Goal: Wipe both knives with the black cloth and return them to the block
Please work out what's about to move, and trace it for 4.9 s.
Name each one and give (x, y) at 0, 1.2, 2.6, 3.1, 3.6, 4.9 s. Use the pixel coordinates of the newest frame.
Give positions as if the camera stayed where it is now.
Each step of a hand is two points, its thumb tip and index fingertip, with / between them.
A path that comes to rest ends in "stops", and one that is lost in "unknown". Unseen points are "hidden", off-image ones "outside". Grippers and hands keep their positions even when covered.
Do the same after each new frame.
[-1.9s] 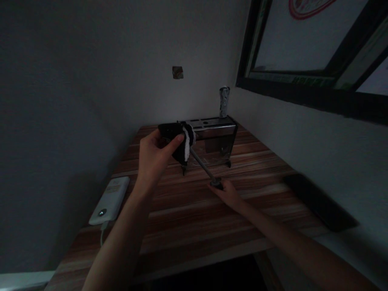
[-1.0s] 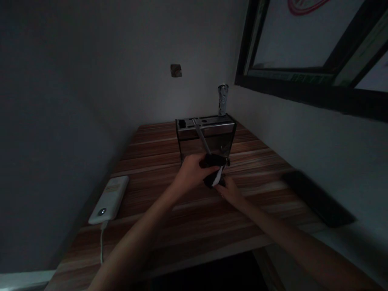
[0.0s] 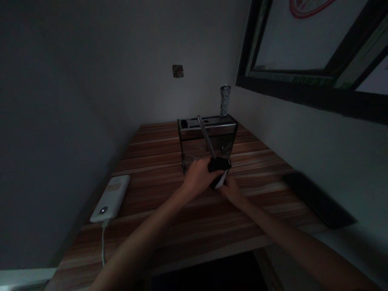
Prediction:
black cloth with white edge: (219, 171) (175, 135) (219, 172) (217, 171) (195, 152) (194, 148)
knife-sharpening steel rod with dark handle: hidden (202, 164) (210, 155) (208, 159) (205, 164) (207, 161)
left hand: (221, 171)/(218, 165) (180, 132)/(175, 128) (222, 175)/(219, 168) (219, 172)/(217, 167) (201, 153)/(198, 145) (199, 145)/(195, 141)

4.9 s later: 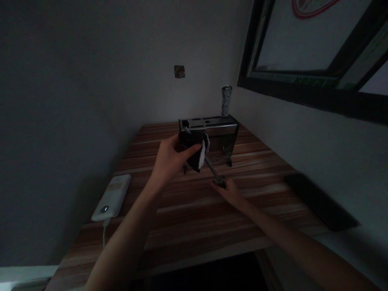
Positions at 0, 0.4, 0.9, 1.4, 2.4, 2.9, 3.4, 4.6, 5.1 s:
black cloth with white edge: (195, 149) (213, 166) (226, 172) (221, 172) (177, 137) (191, 145) (216, 168) (201, 153) (172, 136)
knife-sharpening steel rod with dark handle: (207, 162) (212, 153) (220, 155) (215, 154) (203, 165) (205, 160) (213, 154) (208, 161) (200, 164)
left hand: (200, 146)/(196, 141) (217, 163)/(215, 158) (226, 175)/(223, 164) (224, 171)/(220, 167) (180, 132)/(176, 130) (197, 141)/(192, 136) (221, 169)/(217, 163) (207, 152)/(202, 146) (176, 132)/(170, 128)

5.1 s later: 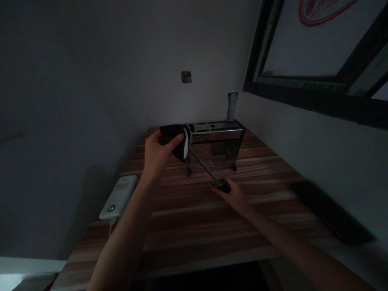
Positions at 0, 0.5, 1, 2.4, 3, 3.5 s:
black cloth with white edge: (178, 139) (170, 136) (162, 133) (176, 141) (179, 141) (192, 148)
left hand: (182, 136)/(177, 132) (173, 132)/(168, 128) (162, 129)/(161, 128) (179, 136)/(177, 134) (182, 137)/(180, 134) (197, 145)/(193, 141)

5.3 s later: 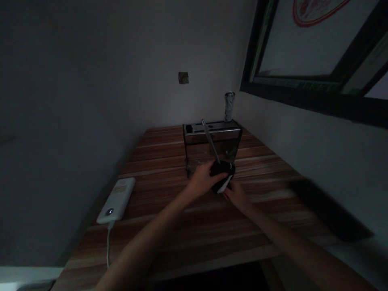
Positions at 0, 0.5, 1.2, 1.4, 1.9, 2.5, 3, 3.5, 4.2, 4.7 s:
black cloth with white edge: (222, 175) (222, 175) (195, 153) (184, 147) (189, 149) (212, 165) (226, 177) (223, 176) (201, 160) (180, 144)
knife-sharpening steel rod with dark handle: (218, 159) (216, 160) (208, 165) (206, 167) (207, 166) (213, 159) (221, 160) (217, 159) (211, 167) (205, 169)
left hand: (225, 175)/(224, 167) (225, 176)/(222, 168) (200, 147)/(196, 144) (189, 140)/(185, 137) (195, 143)/(189, 138) (217, 162)/(213, 158) (228, 178)/(224, 170) (225, 175)/(221, 171) (209, 156)/(205, 150) (185, 139)/(180, 135)
right hand: (217, 184)/(222, 192) (218, 186)/(221, 191) (213, 187)/(220, 193) (212, 188)/(219, 195) (212, 187)/(220, 194) (214, 186)/(219, 193) (218, 188)/(217, 188) (217, 188)/(218, 191) (212, 187)/(220, 195) (211, 190)/(221, 195)

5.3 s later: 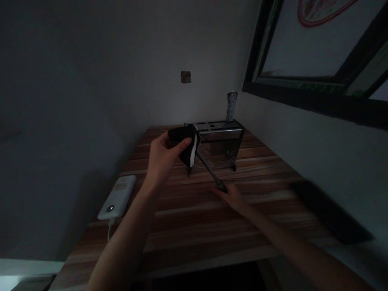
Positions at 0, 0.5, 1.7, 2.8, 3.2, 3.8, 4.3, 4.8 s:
black cloth with white edge: (186, 143) (203, 155) (224, 174) (196, 150) (187, 145) (197, 150) (220, 170) (227, 178)
knife-sharpening steel rod with dark handle: (207, 167) (213, 165) (220, 158) (209, 166) (208, 168) (211, 166) (220, 156) (225, 159)
left hand: (192, 140)/(187, 135) (209, 151)/(204, 146) (229, 175)/(223, 168) (200, 143)/(195, 141) (190, 138)/(186, 135) (201, 144)/(196, 142) (224, 166)/(220, 162) (232, 179)/(226, 174)
right hand: (212, 189)/(222, 196) (214, 186)/(222, 194) (218, 186)/(219, 191) (213, 188)/(222, 196) (212, 190)/(222, 196) (213, 190)/(223, 196) (217, 186)/(224, 194) (221, 187)/(217, 186)

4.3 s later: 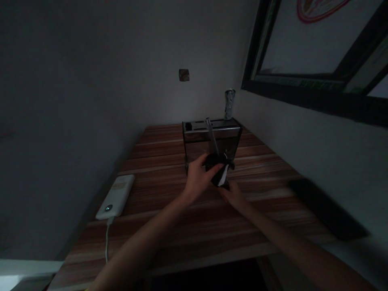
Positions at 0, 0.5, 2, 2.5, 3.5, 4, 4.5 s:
black cloth with white edge: (218, 168) (225, 177) (189, 146) (185, 143) (215, 166) (222, 175) (222, 174)
knife-sharpening steel rod with dark handle: (218, 154) (223, 157) (206, 164) (206, 165) (215, 154) (219, 154) (219, 155)
left hand: (221, 164)/(217, 160) (229, 177)/(224, 172) (194, 140)/(189, 137) (187, 136)/(184, 133) (219, 163)/(214, 156) (226, 174)/(223, 165) (226, 174)/(222, 165)
right hand: (215, 184)/(222, 192) (219, 186)/(215, 184) (211, 187)/(220, 194) (211, 187)/(220, 194) (214, 184)/(220, 193) stops

